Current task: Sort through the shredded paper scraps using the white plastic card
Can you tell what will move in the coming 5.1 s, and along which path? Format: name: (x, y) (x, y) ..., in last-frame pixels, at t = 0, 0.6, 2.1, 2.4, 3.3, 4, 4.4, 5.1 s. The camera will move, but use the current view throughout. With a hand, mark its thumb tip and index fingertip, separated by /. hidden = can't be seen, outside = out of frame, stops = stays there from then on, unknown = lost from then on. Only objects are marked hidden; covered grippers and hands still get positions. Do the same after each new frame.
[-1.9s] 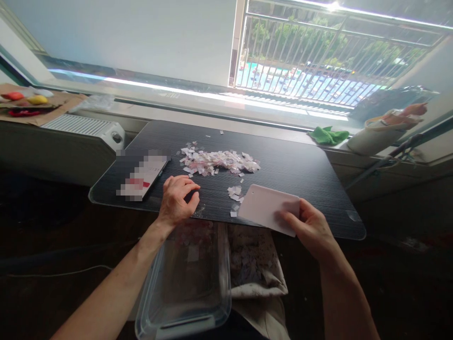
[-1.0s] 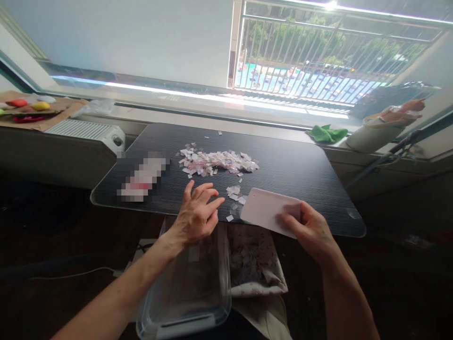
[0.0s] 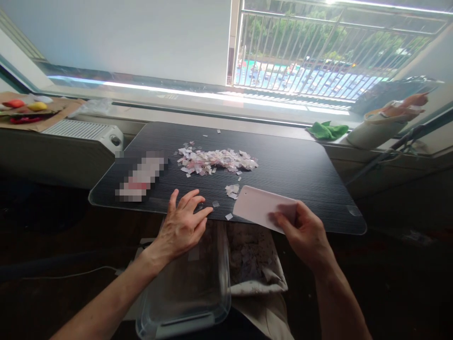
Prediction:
white plastic card: (265, 209) (248, 196) (282, 197) (280, 201) (272, 203) (269, 194) (274, 207) (278, 208)
left hand: (204, 219)/(213, 212) (186, 188)/(190, 185) stops
right hand: (273, 214)/(275, 213) (254, 199)/(257, 199) (291, 203)/(294, 201) (286, 203)/(289, 202) (279, 205)/(281, 201) (275, 197)/(277, 195) (282, 209)/(284, 207) (285, 208)/(288, 208)

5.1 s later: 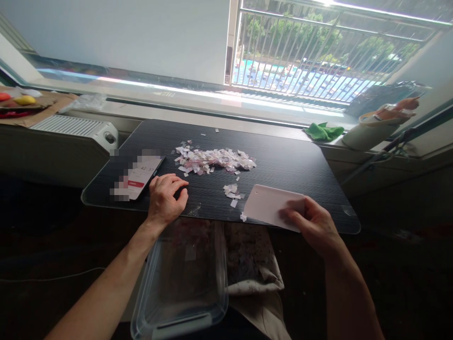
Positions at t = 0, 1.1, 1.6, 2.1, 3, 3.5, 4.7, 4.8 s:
white plastic card: (275, 207) (269, 202) (271, 204) (267, 206) (275, 191) (270, 194) (256, 194) (254, 198)
right hand: (282, 208)/(284, 207) (278, 205)/(281, 204) (279, 207)/(283, 206) (275, 209)/(277, 205) (279, 195)/(283, 194) (276, 198)/(279, 198) (263, 200)/(266, 199) (258, 204)/(262, 203)

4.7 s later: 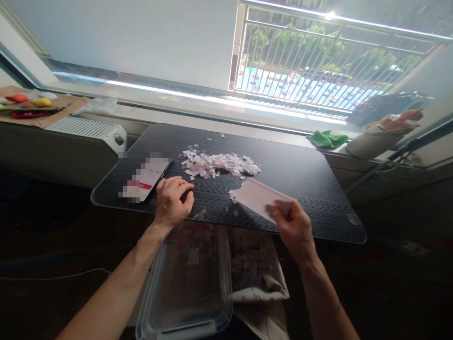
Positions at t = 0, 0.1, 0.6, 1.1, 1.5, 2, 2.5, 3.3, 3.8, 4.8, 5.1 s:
white plastic card: (264, 200) (263, 204) (262, 221) (253, 211) (253, 214) (238, 219) (290, 206) (286, 212) (280, 213) (286, 208) (255, 212)
left hand: (192, 191)/(195, 189) (192, 191)/(195, 189) (191, 191)/(195, 189) (191, 191)/(195, 189) (191, 191)/(196, 189) (192, 192)/(196, 189) (192, 191)/(194, 189) (228, 215)/(239, 208) (234, 221)/(244, 215) (206, 194)/(209, 190) (206, 194)/(209, 191)
right hand: (271, 206)/(274, 206) (266, 210)/(270, 210) (268, 222)/(268, 225) (259, 215)/(261, 214) (260, 216)/(262, 217) (246, 222)/(248, 221) (297, 209)/(298, 210) (294, 215)/(297, 217) (289, 218)/(292, 219) (295, 213)/(297, 212) (261, 215)/(265, 217)

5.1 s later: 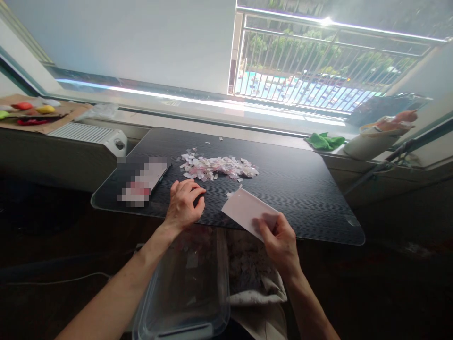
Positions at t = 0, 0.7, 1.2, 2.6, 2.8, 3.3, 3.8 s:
white plastic card: (251, 213) (238, 221) (260, 200) (259, 205) (261, 204) (248, 206) (255, 210)
small cluster of paper scraps: (231, 195) (231, 195) (229, 198) (226, 203) stops
left hand: (202, 196)/(205, 193) (201, 196)/(206, 193) (201, 196)/(205, 193) (201, 196)/(205, 193) (202, 196)/(205, 193) (201, 197)/(205, 193) (209, 217)/(218, 215)
right hand: (257, 217)/(260, 219) (248, 222)/(250, 223) (265, 204)/(269, 203) (267, 208)/(269, 209) (267, 207)/(269, 206) (258, 210)/(259, 206) (262, 212)/(264, 212)

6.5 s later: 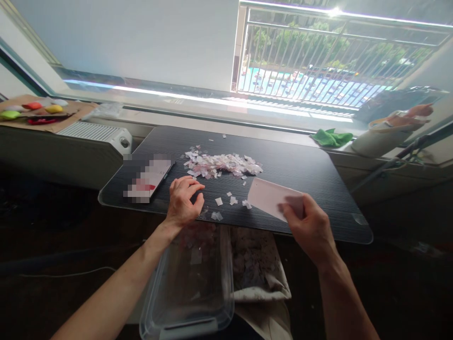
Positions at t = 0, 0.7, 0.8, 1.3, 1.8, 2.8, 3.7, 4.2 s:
white plastic card: (277, 200) (269, 197) (269, 201) (276, 211) (257, 210) (241, 209) (282, 201) (278, 211)
right hand: (280, 205)/(284, 204) (276, 199)/(275, 194) (277, 203)/(276, 198) (284, 211)/(285, 208) (268, 214)/(270, 210) (250, 211)/(252, 209) (288, 204)/(292, 202) (286, 213)/(285, 208)

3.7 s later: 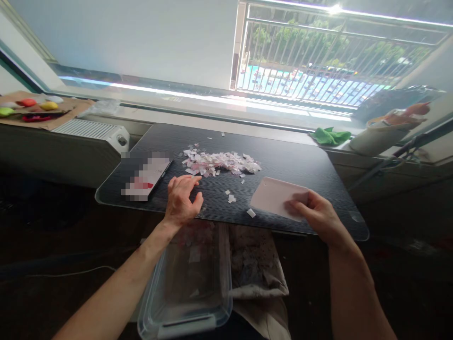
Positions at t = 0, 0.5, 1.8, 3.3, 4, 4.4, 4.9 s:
white plastic card: (280, 199) (277, 209) (264, 201) (275, 204) (278, 196) (266, 183) (265, 185)
small cluster of paper scraps: (231, 197) (231, 197) (230, 203) (236, 205) stops
left hand: (199, 193)/(202, 179) (201, 193)/(204, 184) (219, 210)/(227, 207) (209, 195)/(215, 190) stops
right hand: (286, 202)/(290, 200) (284, 211)/(283, 206) (271, 204)/(275, 206) (281, 204)/(284, 204) (284, 199)/(287, 197) (271, 184)/(273, 182) (273, 189)/(273, 185)

